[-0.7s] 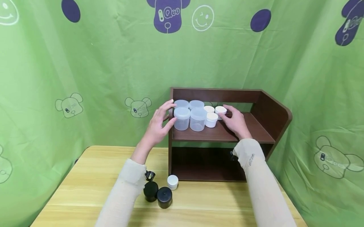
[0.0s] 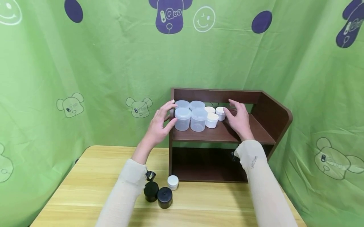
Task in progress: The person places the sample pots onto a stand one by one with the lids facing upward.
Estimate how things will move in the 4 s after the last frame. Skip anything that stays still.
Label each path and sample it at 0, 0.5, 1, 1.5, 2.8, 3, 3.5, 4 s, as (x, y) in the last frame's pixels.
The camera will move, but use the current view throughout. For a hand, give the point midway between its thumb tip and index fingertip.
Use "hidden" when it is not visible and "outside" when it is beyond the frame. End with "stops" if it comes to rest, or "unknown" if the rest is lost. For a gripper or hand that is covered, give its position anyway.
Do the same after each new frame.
small white pot: (173, 183) (173, 183) (173, 183) (173, 183) (173, 181) (174, 180) (176, 175) (178, 171)
right hand: (234, 104) (227, 111) (200, 144) (185, 165) (181, 179) (182, 178) (183, 173) (185, 169)

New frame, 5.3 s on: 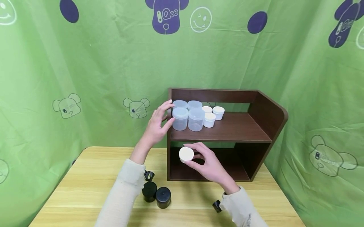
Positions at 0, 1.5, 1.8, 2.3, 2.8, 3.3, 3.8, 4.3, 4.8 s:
small white pot: (187, 154) (227, 112) (227, 113) (223, 115) (223, 117) (222, 118) stops
right hand: (193, 153) (234, 111) (234, 110) (231, 112) (230, 115) stops

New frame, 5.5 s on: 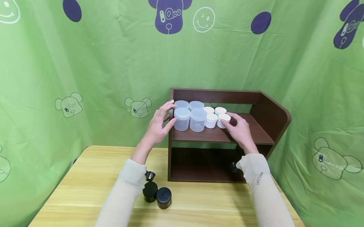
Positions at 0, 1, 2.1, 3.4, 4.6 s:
right hand: (232, 116) (233, 116) (213, 135) (173, 186) (173, 188)

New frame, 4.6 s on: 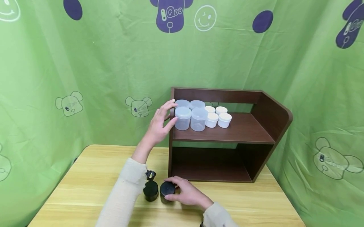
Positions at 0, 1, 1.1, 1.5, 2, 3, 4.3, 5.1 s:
black pot: (167, 192) (178, 176) (181, 172) (198, 155) (225, 127) (241, 107) (236, 112) (236, 112)
right hand: (174, 187) (185, 171) (188, 168) (205, 150) (236, 121) (250, 102) (247, 106) (246, 106)

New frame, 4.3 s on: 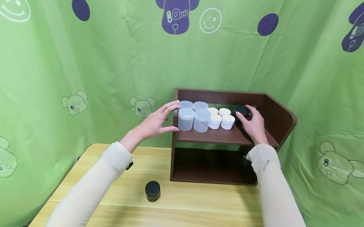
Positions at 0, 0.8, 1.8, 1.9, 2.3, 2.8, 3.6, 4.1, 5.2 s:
black pot: (152, 191) (152, 191) (152, 191) (152, 191) (152, 191) (152, 191) (152, 191) (153, 191) (161, 178)
right hand: (250, 108) (249, 109) (251, 108) (253, 107) (260, 102) (228, 127) (167, 172) (157, 184) (164, 177)

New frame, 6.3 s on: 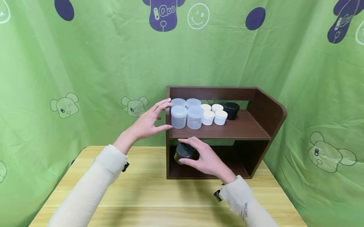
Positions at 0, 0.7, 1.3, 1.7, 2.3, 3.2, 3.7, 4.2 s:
black pot: (184, 153) (204, 140) (232, 121) (239, 115) (237, 116) stops
right hand: (188, 149) (209, 135) (237, 116) (245, 108) (243, 109) stops

